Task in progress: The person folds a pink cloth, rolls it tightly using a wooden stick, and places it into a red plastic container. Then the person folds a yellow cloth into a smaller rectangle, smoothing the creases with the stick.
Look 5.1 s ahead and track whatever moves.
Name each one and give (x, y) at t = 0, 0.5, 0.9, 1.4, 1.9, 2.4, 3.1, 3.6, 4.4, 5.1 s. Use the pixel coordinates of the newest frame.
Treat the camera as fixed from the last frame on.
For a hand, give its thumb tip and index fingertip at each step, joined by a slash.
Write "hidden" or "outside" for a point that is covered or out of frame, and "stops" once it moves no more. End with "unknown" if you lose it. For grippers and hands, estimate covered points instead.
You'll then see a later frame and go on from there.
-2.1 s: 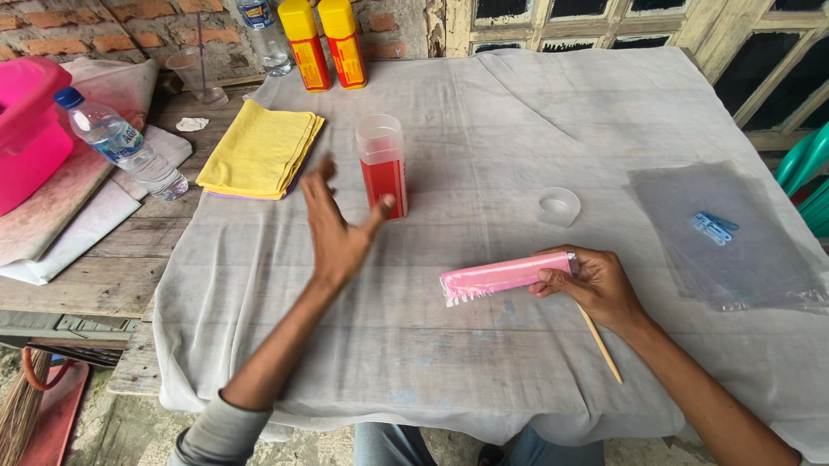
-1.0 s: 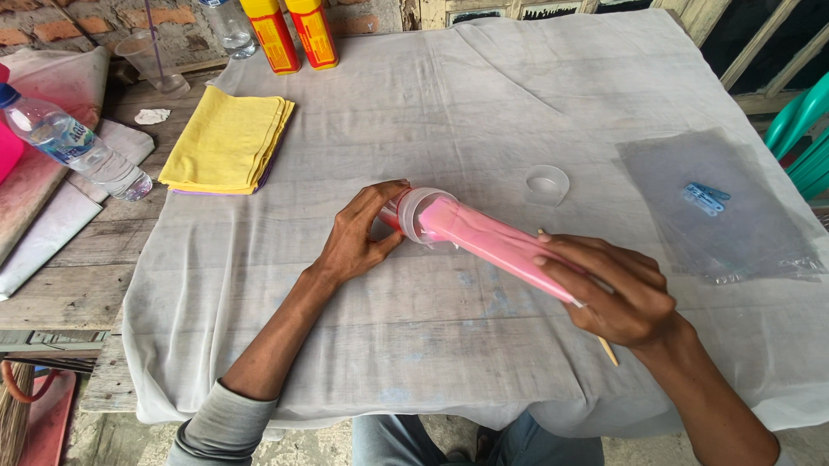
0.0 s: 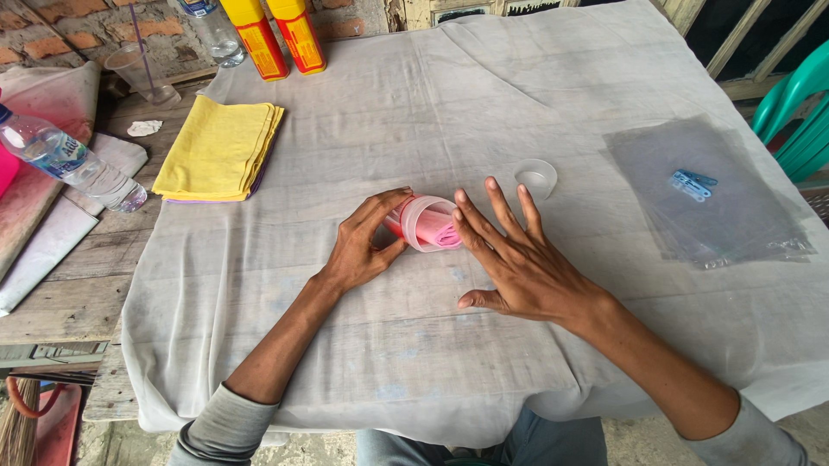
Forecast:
red and clear plastic container: (413, 221) (421, 220) (419, 217) (419, 216) (420, 219) (414, 231) (414, 229) (434, 165) (332, 27) (333, 36)
rolled pink cloth: (437, 229) (436, 221) (419, 195) (413, 191) (416, 191) (409, 205) (410, 200) (433, 137) outside (323, 6)
clear plastic lid: (535, 179) (535, 179) (525, 136) (423, 151) (418, 166) (416, 188) (415, 180) (441, 117) outside outside
left hand: (412, 236)/(412, 198) (422, 241)/(416, 198) (423, 238)/(400, 175) (427, 234)/(401, 168) (428, 238)/(403, 172) (434, 228)/(402, 168) (430, 224)/(402, 170) (386, 208)/(372, 163) (432, 239)/(412, 198) (434, 242)/(417, 203)
right hand: (453, 305)/(447, 214) (515, 199)/(536, 126) (511, 154)/(512, 121) (432, 149)/(438, 117) (430, 193)/(418, 144) (427, 207)/(410, 165) (424, 228)/(414, 150) (425, 194)/(440, 150) (327, 53)/(340, 16) (350, 77)/(396, 24)

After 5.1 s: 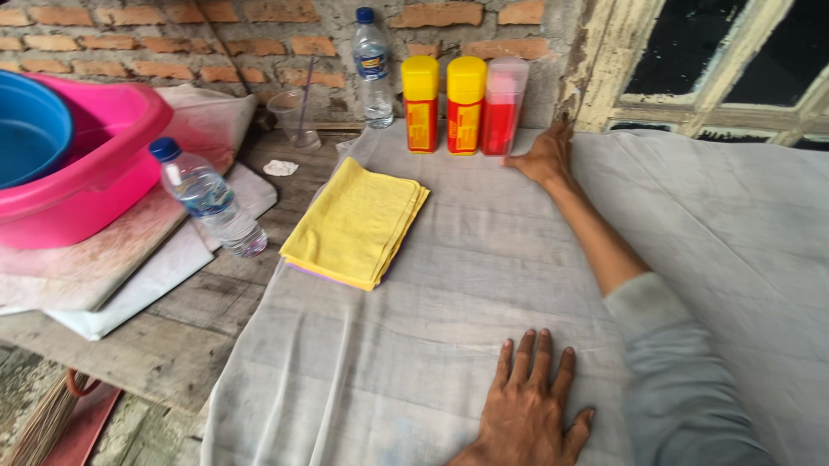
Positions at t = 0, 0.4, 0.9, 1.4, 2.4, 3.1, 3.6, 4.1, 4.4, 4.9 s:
yellow cloth: (356, 221) (356, 221) (341, 234) (345, 231) outside outside outside outside outside outside
left hand: (593, 416)/(570, 347) (338, 243)/(326, 250) (294, 260)/(283, 256) (275, 252)/(276, 245) (600, 385)/(614, 391) outside outside outside outside outside
right hand: (495, 161)/(561, 118) (390, 182)/(397, 186) (345, 175)/(338, 176) (363, 166)/(353, 164) outside outside (512, 440)/(559, 456) (517, 451)/outside (540, 448)/(534, 451) (531, 444)/(549, 454)

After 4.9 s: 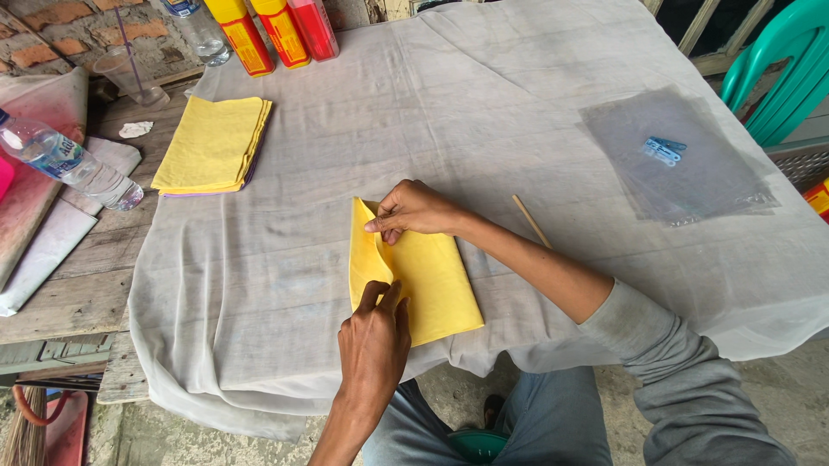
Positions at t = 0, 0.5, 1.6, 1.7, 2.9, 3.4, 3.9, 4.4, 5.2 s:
yellow cloth: (417, 272) (406, 258) (468, 261) stops
wooden stick: (532, 223) (532, 223) hidden hidden (447, 284) (483, 263) (562, 202) (495, 222) (508, 284)
left hand: (402, 305)/(397, 284) (444, 288)/(451, 260) (482, 323)/(486, 288) (456, 327)/(458, 291) (468, 345)/(472, 324) (475, 354)/(483, 333) (476, 362)/(482, 334) stops
right hand: (366, 230)/(384, 236) (428, 195)/(441, 207) (592, 318)/(592, 307) (583, 314)/(588, 301) (488, 317)/(493, 316) (535, 299)/(524, 305) (603, 246)/(596, 247) (553, 237)/(546, 242) (572, 323)/(555, 311)

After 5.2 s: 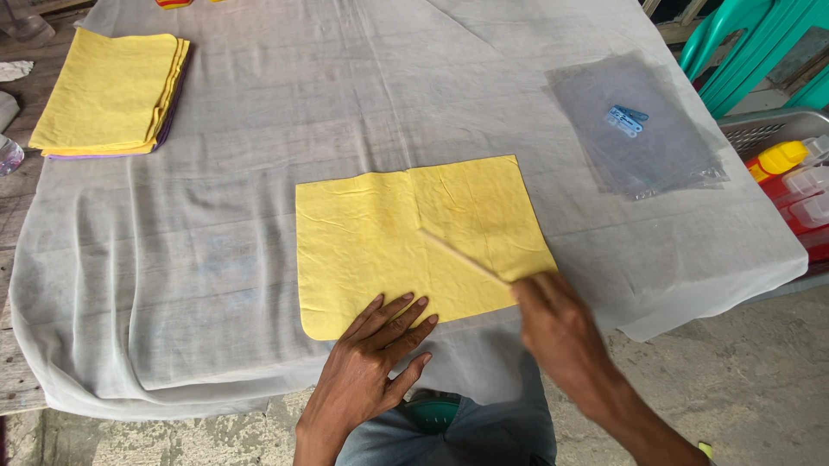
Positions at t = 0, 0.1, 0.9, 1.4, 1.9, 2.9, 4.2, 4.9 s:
wooden stick: (466, 259) (504, 244) (392, 283) (370, 175) (359, 290) (405, 199) (339, 288) (402, 265)
left hand: (429, 353)/(439, 318) (430, 354)/(438, 318) (466, 368)/(470, 322) (468, 373)/(469, 321) (419, 350)/(406, 307) (394, 346)/(378, 307) (297, 340)/(303, 327) (416, 336)/(405, 302)
right hand: (531, 300)/(514, 288) (557, 288)/(545, 285) (447, 246)/(446, 255) (428, 161)/(432, 173) (404, 243)/(406, 252) (449, 231)/(448, 240) (415, 291)/(402, 301) (456, 306)/(442, 318)

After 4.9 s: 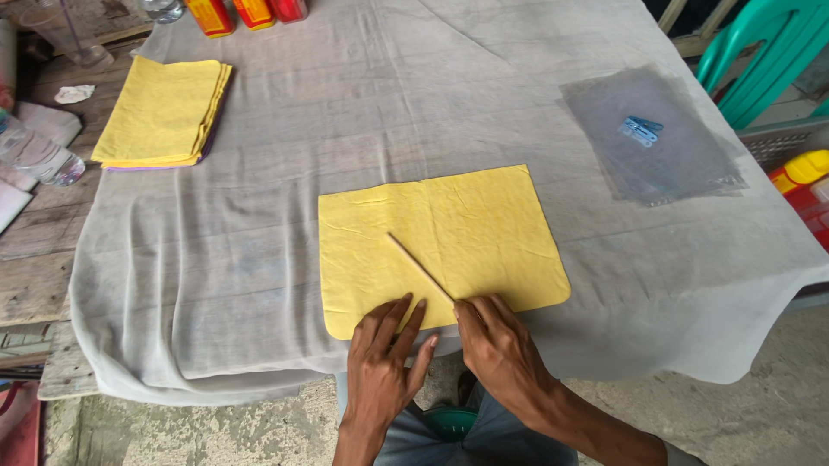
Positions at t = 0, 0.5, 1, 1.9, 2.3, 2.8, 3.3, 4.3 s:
wooden stick: (422, 268) (553, 237) (435, 234) (428, 266) (404, 222) (374, 264) (378, 221) (382, 218)
left hand: (435, 335)/(425, 302) (434, 334)/(426, 308) (488, 340)/(465, 290) (486, 353)/(468, 292) (488, 352)/(468, 288) (486, 346)/(467, 285) stops
right hand: (474, 308)/(460, 319) (585, 284)/(574, 283) (480, 266)/(474, 273) (492, 261)/(487, 269) (462, 209)/(461, 220) (436, 227)/(423, 239) (443, 204)/(432, 218) (439, 202)/(436, 215)

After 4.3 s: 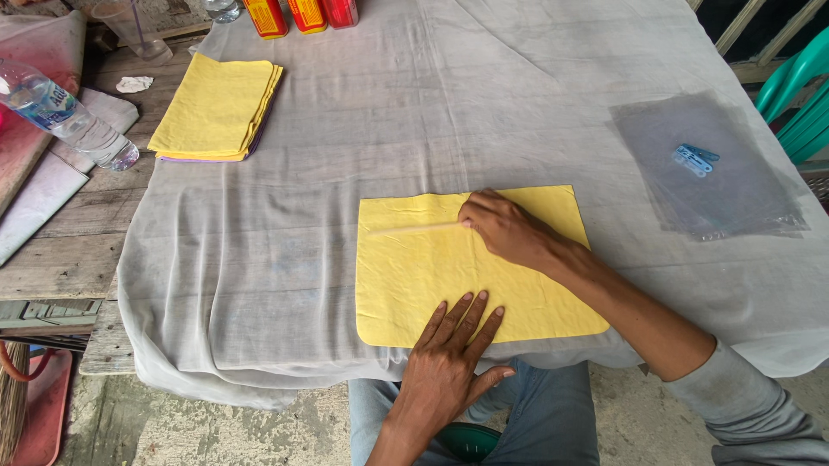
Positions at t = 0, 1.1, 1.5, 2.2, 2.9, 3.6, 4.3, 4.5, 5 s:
wooden stick: (418, 228) (438, 238) (556, 221) (435, 268) (599, 253) (478, 250) (548, 227) (466, 246) (415, 285)
left hand: (515, 369)/(503, 307) (387, 312)/(384, 272) (385, 313)/(384, 272) (397, 325)/(385, 272) (396, 329)/(384, 274) (397, 328)/(384, 275) (392, 325)/(376, 273) (343, 317)/(357, 294) (329, 321)/(352, 322)
right hand: (477, 217)/(473, 230) (479, 287)/(469, 270) (578, 270)/(574, 267) (482, 317)/(465, 312) (629, 307)/(623, 301) (523, 292)/(515, 284) (583, 280)/(577, 270) (509, 292)/(502, 284) (473, 328)/(453, 313)

